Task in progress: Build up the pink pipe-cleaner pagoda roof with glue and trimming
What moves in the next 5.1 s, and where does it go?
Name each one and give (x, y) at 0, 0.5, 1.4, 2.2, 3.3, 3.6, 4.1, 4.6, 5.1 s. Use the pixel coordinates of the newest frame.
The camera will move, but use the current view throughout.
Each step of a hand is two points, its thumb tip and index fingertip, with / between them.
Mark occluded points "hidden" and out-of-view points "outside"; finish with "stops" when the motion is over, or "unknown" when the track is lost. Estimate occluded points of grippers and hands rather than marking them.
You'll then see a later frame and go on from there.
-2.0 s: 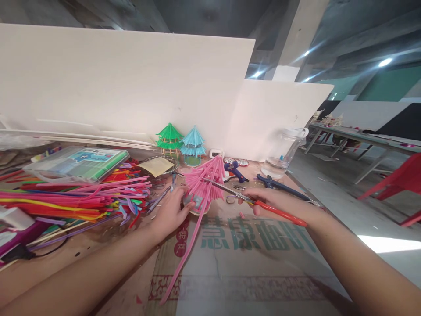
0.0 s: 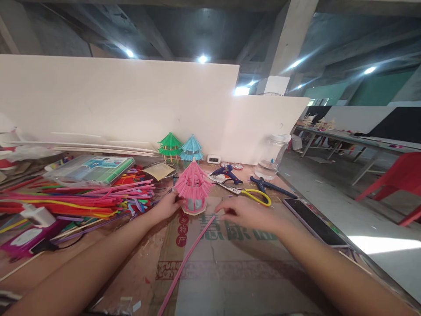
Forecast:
pink pipe-cleaner pagoda: (193, 187) (198, 185) (202, 184) stops
long pink pipe cleaner: (185, 260) (185, 239) (237, 242) (213, 212) (220, 197) (219, 221) (222, 221) (220, 220) (221, 212)
left hand: (186, 199)/(186, 199) (191, 204)/(186, 205) (198, 218)/(198, 218) (202, 215)/(206, 205) (189, 196)/(187, 187) (194, 196)/(192, 192) (168, 165)/(168, 173) (161, 170)/(160, 178) (194, 199)/(194, 203)
right hand: (222, 216)/(213, 213) (208, 219)/(203, 220) (204, 222)/(203, 219) (218, 212)/(219, 218) (227, 197)/(228, 204) (208, 220)/(209, 225) (207, 220)/(207, 225) (207, 220)/(207, 225) (213, 211)/(211, 215)

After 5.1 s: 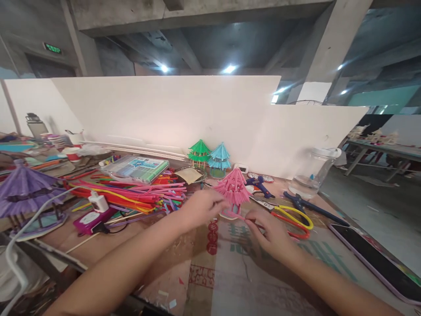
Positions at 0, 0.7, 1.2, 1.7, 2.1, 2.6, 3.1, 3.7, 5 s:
long pink pipe cleaner: (257, 223) (262, 226) (258, 229) (258, 229) (261, 233) (255, 226) (258, 224) (270, 232) (276, 223)
left hand: (229, 205)/(227, 209) (235, 219)/(231, 219) (224, 218)/(221, 221) (228, 223)/(225, 225) (230, 227)/(226, 226) (230, 217)/(228, 219) (226, 220)/(226, 225) (229, 218)/(229, 222) (221, 205)/(218, 206)
right hand: (247, 220)/(244, 224) (244, 221)/(238, 220) (241, 223)/(237, 224) (242, 225)/(238, 227) (242, 229)/(240, 231) (245, 221)/(244, 224) (243, 220)/(243, 225) (247, 224)/(246, 228) (264, 210)/(266, 221)

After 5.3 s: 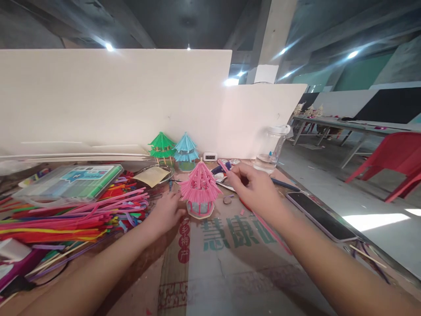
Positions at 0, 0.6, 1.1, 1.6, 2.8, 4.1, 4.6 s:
long pink pipe cleaner: (256, 212) (253, 201) (251, 203) (247, 207) (246, 208) (230, 209) (234, 207)
right hand: (229, 174)/(236, 186) (223, 164)/(234, 178) (224, 170)/(233, 181) (221, 172)/(230, 183) (219, 175)/(228, 184) (213, 180)/(221, 190) (217, 176)/(223, 185)

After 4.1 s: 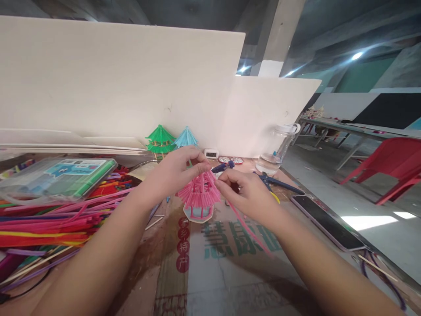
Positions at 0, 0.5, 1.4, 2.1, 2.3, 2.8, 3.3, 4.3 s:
long pink pipe cleaner: (237, 216) (242, 215) (240, 221) (225, 230) (225, 226) (222, 224) (221, 226) (234, 219)
right hand: (218, 182)/(227, 194) (223, 178)/(230, 188) (219, 184)/(224, 193) (211, 188)/(215, 198) (210, 187)/(213, 196) (209, 188)/(212, 196) (210, 187)/(212, 196) (230, 177)/(232, 183)

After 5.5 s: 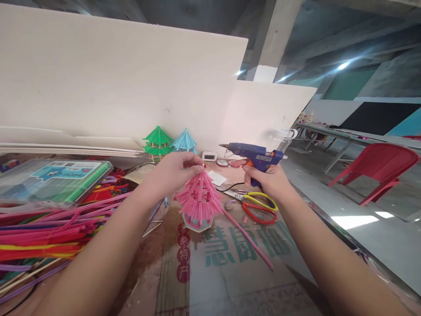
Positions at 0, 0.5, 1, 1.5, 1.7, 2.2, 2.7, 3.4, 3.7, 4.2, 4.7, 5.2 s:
blue hot glue gun: (255, 155) (248, 180) (242, 183) (242, 183) (242, 183) (242, 183) (242, 184) (240, 187) (239, 189) (240, 191) stops
right hand: (240, 166)/(238, 173) (241, 193)/(239, 190) (233, 194)/(239, 192) (228, 192)/(237, 189) (227, 191)/(237, 189) (227, 192)/(234, 188) (226, 195)/(242, 193) (226, 200)/(244, 198) (228, 203)/(245, 198) (229, 204)/(244, 199) (234, 206)/(244, 200) (233, 206)/(237, 189)

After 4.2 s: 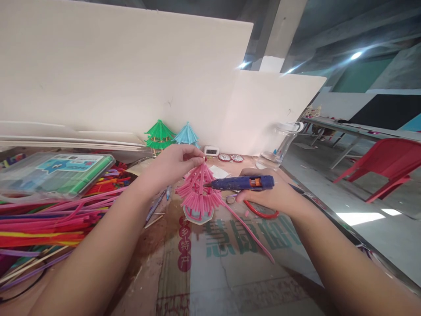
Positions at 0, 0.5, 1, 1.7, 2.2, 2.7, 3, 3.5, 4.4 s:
blue hot glue gun: (241, 183) (243, 183) (243, 184) (243, 183) (243, 183) (245, 180) (246, 176) (259, 155) hidden
right hand: (229, 197)/(245, 193) (234, 198)/(245, 193) (233, 198)/(238, 182) (232, 197)/(238, 182) (232, 197)/(239, 183) (233, 192)/(240, 182) (234, 189)/(239, 177) (250, 159)/(244, 171) unknown

